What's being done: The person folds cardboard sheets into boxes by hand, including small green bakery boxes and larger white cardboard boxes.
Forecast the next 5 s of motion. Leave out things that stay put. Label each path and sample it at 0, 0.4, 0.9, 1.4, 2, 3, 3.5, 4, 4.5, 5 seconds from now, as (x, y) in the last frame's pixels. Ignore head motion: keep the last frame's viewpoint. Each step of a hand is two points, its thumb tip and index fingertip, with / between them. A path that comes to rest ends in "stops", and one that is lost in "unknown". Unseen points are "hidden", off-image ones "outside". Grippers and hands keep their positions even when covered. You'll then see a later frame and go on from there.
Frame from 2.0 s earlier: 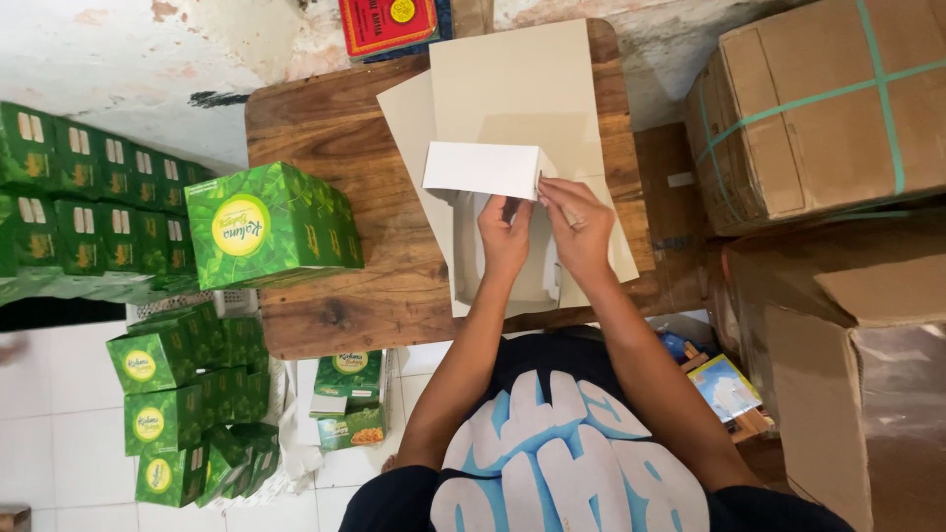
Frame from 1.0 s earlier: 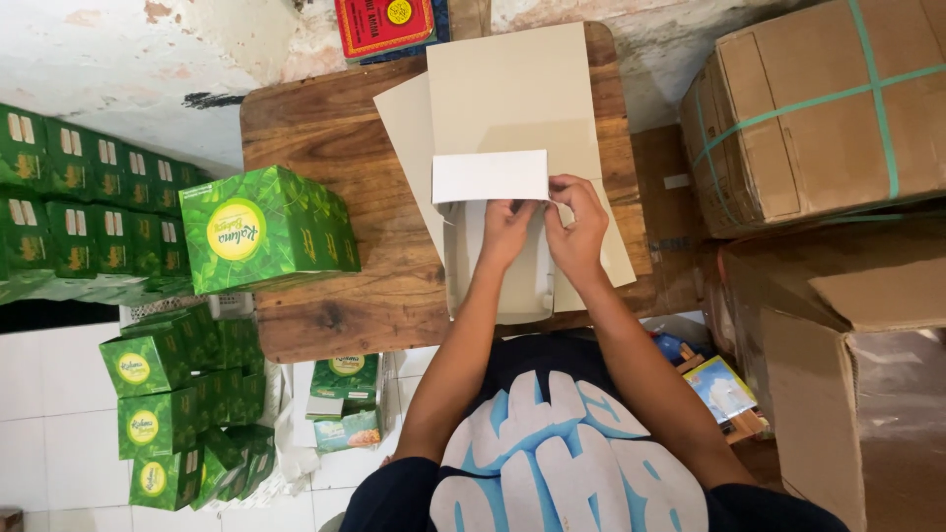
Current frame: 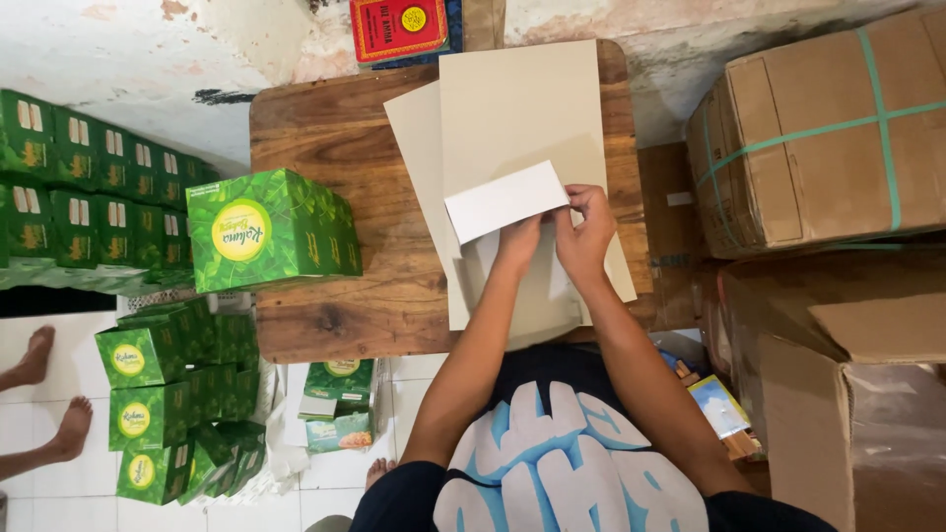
green bakery box with white underside: (514, 239) (541, 236) (540, 226) (542, 233) (545, 249) (548, 259) (554, 255) (552, 255) (549, 262) (555, 264)
left hand: (555, 204)/(550, 199) (553, 275)/(549, 286) (499, 219)/(481, 204) (496, 246)/(477, 185) (487, 258)/(486, 207) (515, 279)/(503, 240) (526, 286)/(498, 238) (506, 274)/(496, 237) (525, 324)/(520, 262) (515, 318)/(525, 270)
right hand: (558, 197)/(567, 202) (584, 183)/(592, 193) (589, 187)/(583, 167) (589, 210)/(590, 176) (594, 236)/(597, 212) (599, 257)/(599, 230) (581, 286)/(607, 222) (563, 290)/(595, 226) (569, 320)/(584, 245) (598, 320)/(591, 251)

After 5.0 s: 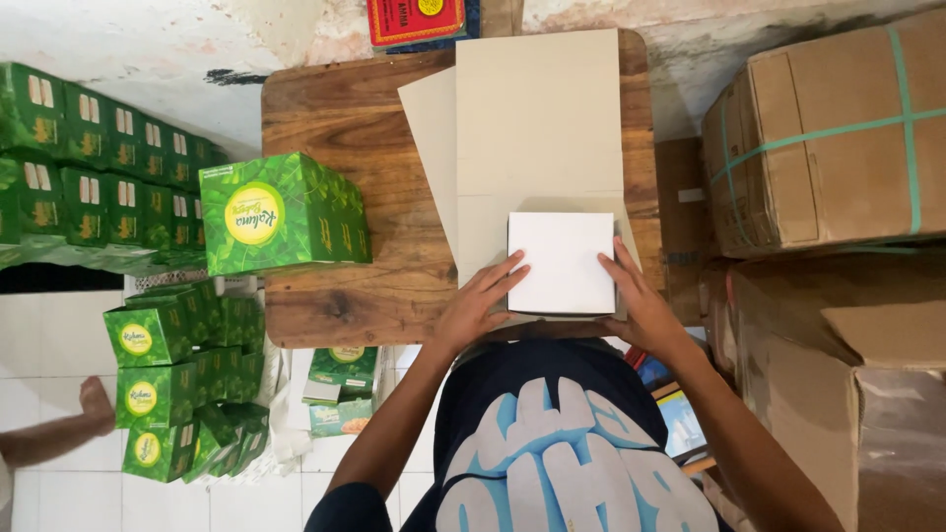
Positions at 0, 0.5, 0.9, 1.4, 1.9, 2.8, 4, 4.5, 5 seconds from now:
green bakery box with white underside: (560, 265) (566, 269) (549, 272) (397, 240) (220, 213) (244, 212) (264, 233) stops
left hand: (518, 317)/(531, 270) (498, 262)/(509, 230) (506, 248)/(503, 228) (344, 242)/(310, 179) (178, 219)/(178, 170) (207, 218)/(198, 177) (321, 389)/(334, 378) (520, 296)/(491, 273) (527, 285)/(494, 257)
right hand: (602, 322)/(597, 253) (583, 300)/(605, 231) (582, 233)/(591, 210) (481, 211)/(499, 170) (316, 199)/(326, 148) (333, 193)/(347, 149) (648, 256)/(678, 237) (668, 272)/(696, 245) (635, 263)/(670, 226)

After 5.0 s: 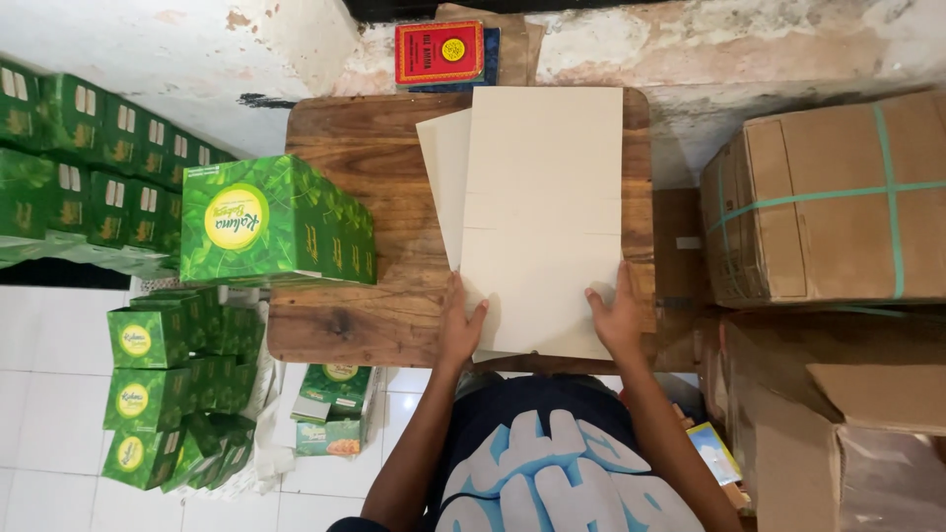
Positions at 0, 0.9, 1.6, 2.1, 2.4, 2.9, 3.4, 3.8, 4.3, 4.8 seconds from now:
flat beige die-cut cardboard sheet: (542, 222) (541, 209) (552, 205) (533, 228) (534, 227) (534, 227) (534, 226) (536, 226) (539, 222) (549, 203)
left hand: (487, 304)/(459, 275) (465, 283)/(461, 265) (469, 293)/(463, 274) (461, 299)/(450, 284) (461, 300)/(453, 287) (468, 299)/(453, 287) stops
right hand: (587, 292)/(622, 261) (611, 270)/(614, 261) (622, 279)/(625, 270) (598, 289)/(611, 279) (595, 296)/(611, 281) (587, 296)/(609, 278) (589, 293)/(611, 277) (596, 287)/(610, 279) (606, 287)/(609, 272) (611, 288)/(621, 276)

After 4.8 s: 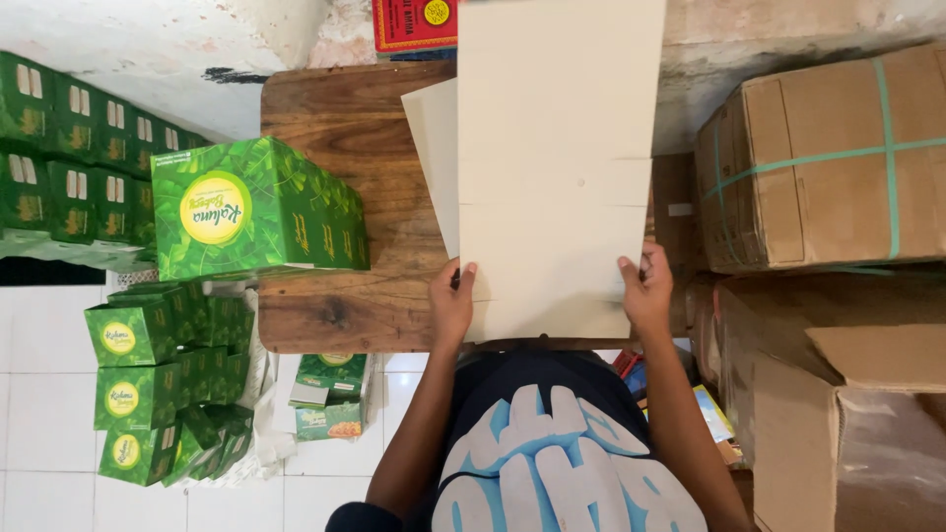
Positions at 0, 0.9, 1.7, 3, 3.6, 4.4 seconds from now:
flat beige die-cut cardboard sheet: (554, 171) (546, 200) (552, 168) (547, 200) stops
left hand: (472, 269)/(476, 263) (478, 269)/(467, 260) (463, 267)/(463, 243) (481, 276)/(463, 240) (473, 271)/(469, 246) (471, 271)/(480, 273)
right hand: (623, 256)/(633, 244) (610, 261)/(626, 250) (618, 260)/(628, 240) (600, 272)/(611, 267) (598, 264)/(608, 275) (608, 265)/(609, 276)

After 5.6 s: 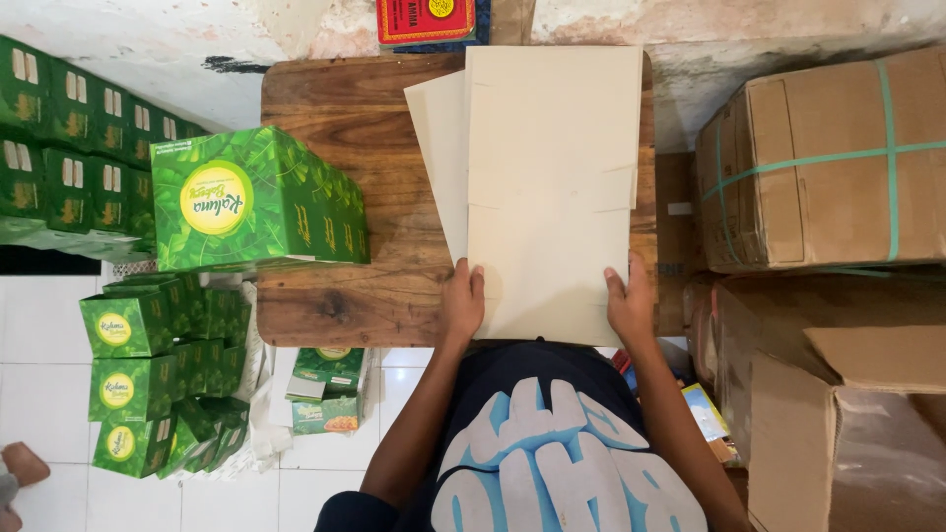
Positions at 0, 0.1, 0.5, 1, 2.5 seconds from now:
left hand: (480, 269)/(478, 274) (481, 273)/(478, 278) (476, 255)/(466, 250) (473, 221)/(467, 219) (473, 192)/(469, 203)
right hand: (608, 269)/(617, 253) (609, 274)/(618, 261) (619, 244)/(629, 236) (626, 221)/(640, 212) (606, 195)/(611, 192)

